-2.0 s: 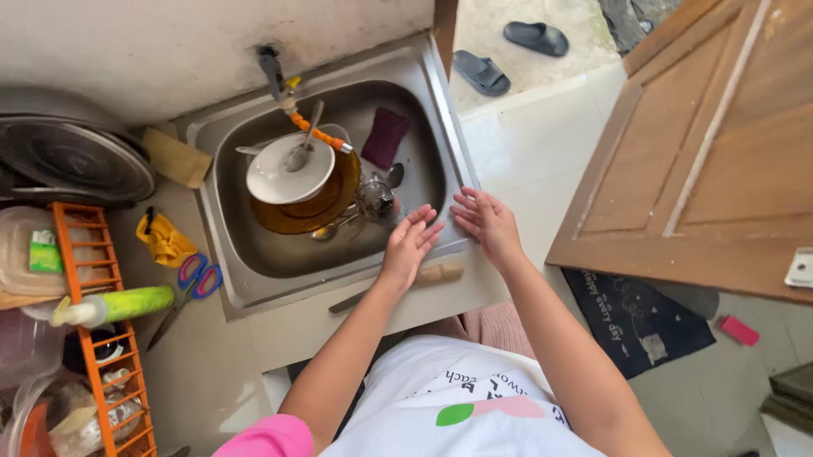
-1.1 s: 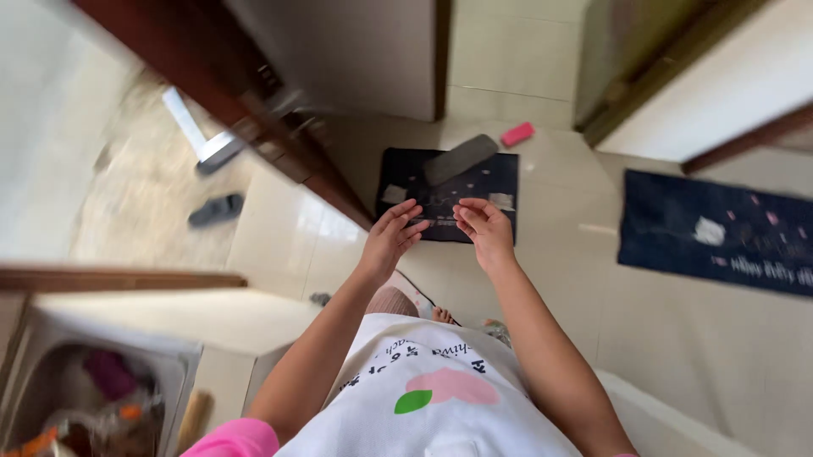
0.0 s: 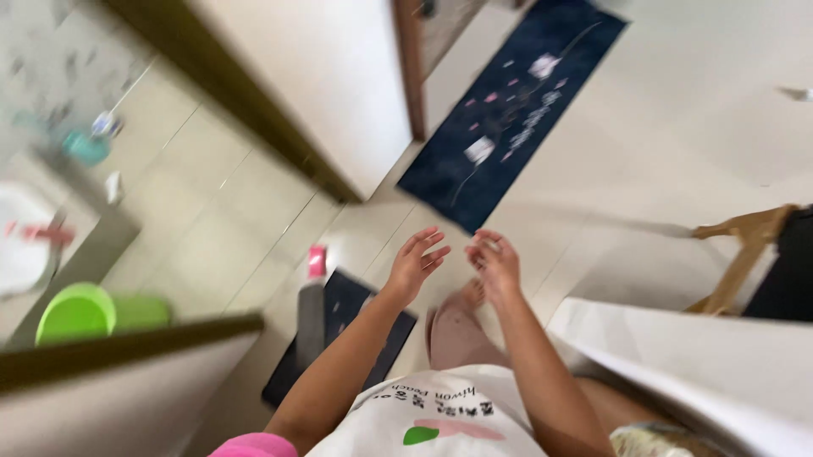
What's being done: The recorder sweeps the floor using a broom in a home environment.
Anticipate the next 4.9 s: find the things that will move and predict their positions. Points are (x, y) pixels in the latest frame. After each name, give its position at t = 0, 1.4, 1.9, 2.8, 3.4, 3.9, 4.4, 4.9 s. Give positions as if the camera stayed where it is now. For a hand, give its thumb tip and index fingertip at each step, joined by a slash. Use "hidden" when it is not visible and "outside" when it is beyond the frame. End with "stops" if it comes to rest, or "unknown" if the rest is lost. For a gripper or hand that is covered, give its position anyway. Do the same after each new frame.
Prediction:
left hand: (428, 238)/(436, 230) outside outside outside outside outside outside outside
right hand: (476, 238)/(479, 233) outside outside outside outside outside outside outside

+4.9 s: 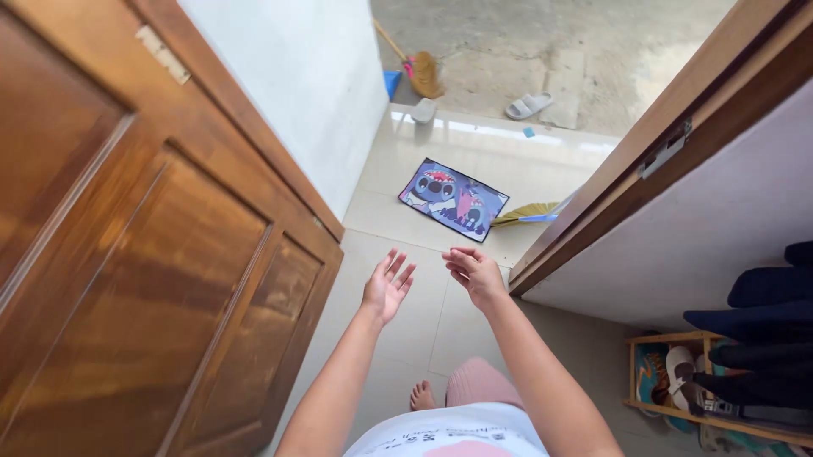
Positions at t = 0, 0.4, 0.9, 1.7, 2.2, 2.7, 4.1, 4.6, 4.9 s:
broom with blue head and orange-tipped handle: (544, 217) (544, 217) (544, 217) (544, 217) (540, 216) (539, 212) (419, 265) (422, 373) (446, 430)
left hand: (387, 257)/(396, 249) (413, 128)/(426, 128) (526, 80)/(538, 86) (608, 127)/(607, 146) (574, 181)/(564, 196) (572, 178)/(562, 194) (367, 195)/(352, 204) (344, 298)/(354, 305) (352, 341)/(384, 360)
right hand: (454, 252)/(453, 252) (483, 132)/(479, 134) (562, 86)/(561, 88) (601, 141)/(604, 142) (557, 179)/(565, 186) (546, 191)/(546, 195) (350, 212)/(347, 212) (347, 284)/(349, 283) (359, 327)/(360, 322)

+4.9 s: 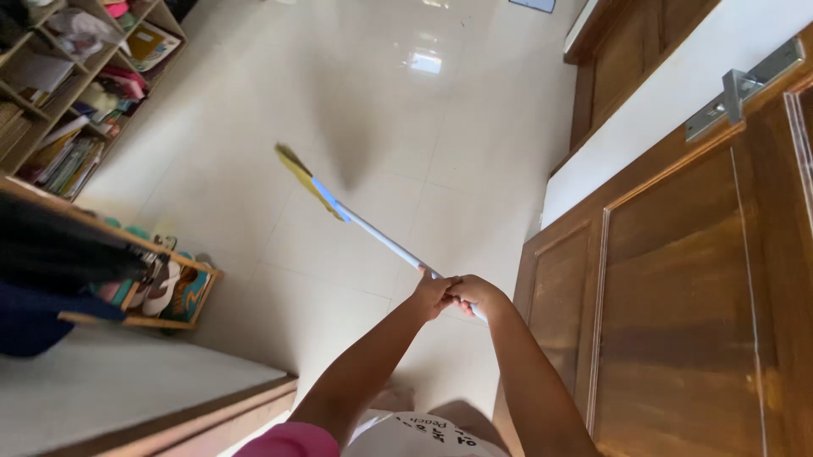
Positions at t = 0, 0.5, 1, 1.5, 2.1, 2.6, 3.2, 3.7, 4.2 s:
broom with blue head and orange-tipped handle: (375, 234) (450, 115) (423, 8) outside outside outside outside outside outside
left hand: (456, 279)/(425, 270) (472, 167)/(469, 166) (436, 54)/(441, 62) outside outside outside outside outside outside
right hand: (450, 293)/(450, 298) (463, 176)/(460, 173) (442, 50)/(443, 49) outside outside outside outside outside outside

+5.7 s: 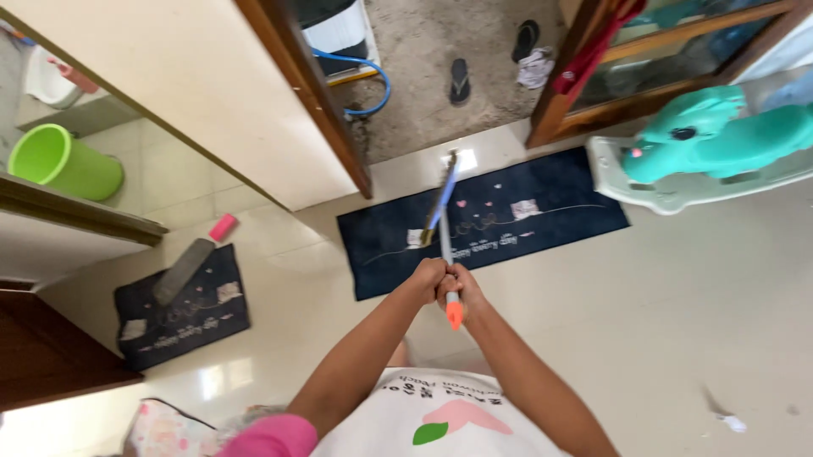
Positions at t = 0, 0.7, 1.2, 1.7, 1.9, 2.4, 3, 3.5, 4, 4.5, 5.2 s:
broom with blue head and orange-tipped handle: (445, 234) (425, 192) (610, 235) (607, 236) (522, 184) (486, 168) (604, 252) (437, 173) (399, 174) (599, 239) (548, 170)
left hand: (447, 266)/(455, 271) (426, 217)/(431, 222) (601, 283)/(593, 282) (569, 267)/(577, 274) (517, 234)/(520, 243) (492, 209)/(495, 213) (554, 261)/(551, 272) (427, 200)/(428, 210) (416, 207)/(420, 214) (573, 247)/(563, 255) (581, 217)/(575, 227)
right hand: (449, 264)/(450, 271) (428, 217)/(430, 219) (601, 267)/(604, 269) (557, 268)/(558, 274) (521, 233)/(523, 238) (490, 204)/(494, 206) (547, 259)/(543, 265) (423, 203)/(426, 208) (413, 197)/(415, 203) (563, 255)/(558, 259) (575, 219)/(574, 222)

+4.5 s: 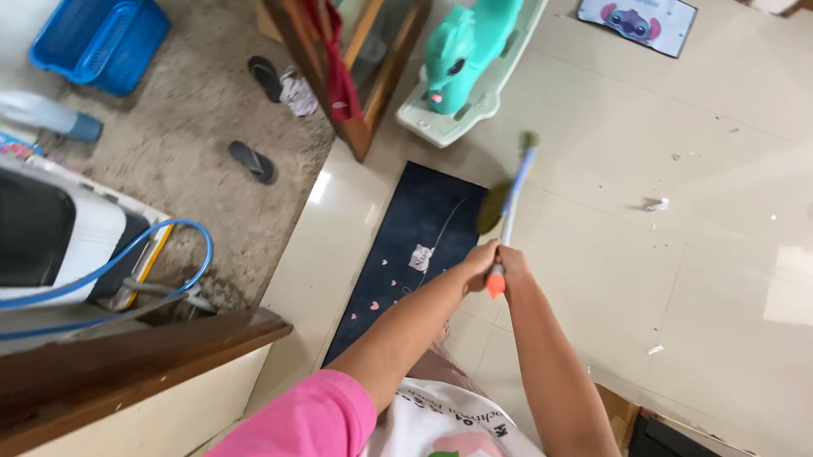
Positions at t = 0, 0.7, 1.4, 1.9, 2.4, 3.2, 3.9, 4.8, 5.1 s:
broom with blue head and orange-tipped handle: (509, 216) (424, 205) (583, 167) (576, 166) (525, 287) (374, 296) (375, 312) (415, 317) (338, 311)
left hand: (499, 240)/(501, 255) (484, 216)/(487, 228) (535, 194)/(529, 203) (537, 188)/(535, 194) (460, 280)/(460, 286) (364, 269)/(357, 271) (346, 263)/(339, 265) (362, 262)/(370, 270) (334, 271)/(328, 262)
right hand: (497, 249)/(498, 257) (480, 219)/(483, 225) (527, 200)/(520, 201) (514, 210)/(507, 208) (452, 284)/(448, 276) (378, 258)/(377, 253) (359, 262)/(359, 251) (369, 256)/(367, 244) (347, 267)/(345, 257)

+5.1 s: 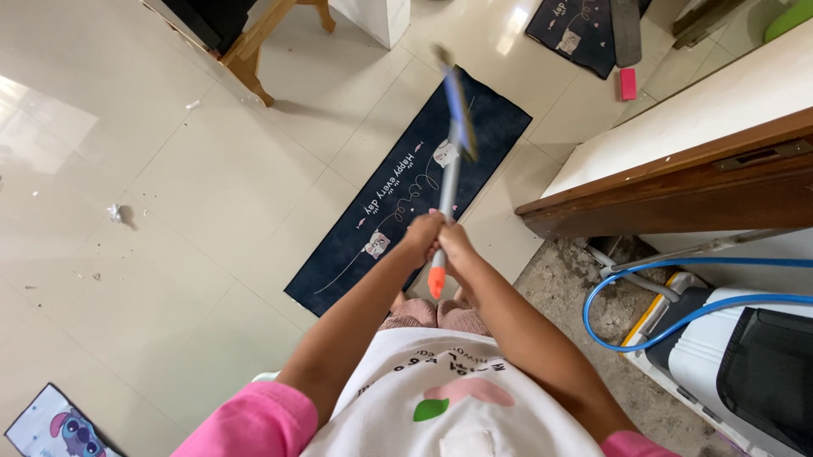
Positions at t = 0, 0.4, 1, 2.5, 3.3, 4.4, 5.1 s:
broom with blue head and orange-tipped handle: (450, 178) (462, 248) (377, 145) (564, 113) (511, 102) (457, 100) (536, 81)
left hand: (444, 217)/(448, 228) (451, 264)/(445, 273) (411, 205)/(412, 209) (537, 155)/(537, 172) (483, 166)/(482, 158) (456, 145)/(460, 148) (520, 104)/(521, 120)
right hand: (432, 219)/(432, 228) (438, 266)/(441, 271) (407, 210)/(409, 222) (528, 162)/(526, 166) (479, 164)/(473, 170) (448, 155)/(449, 163) (508, 110)/(505, 115)

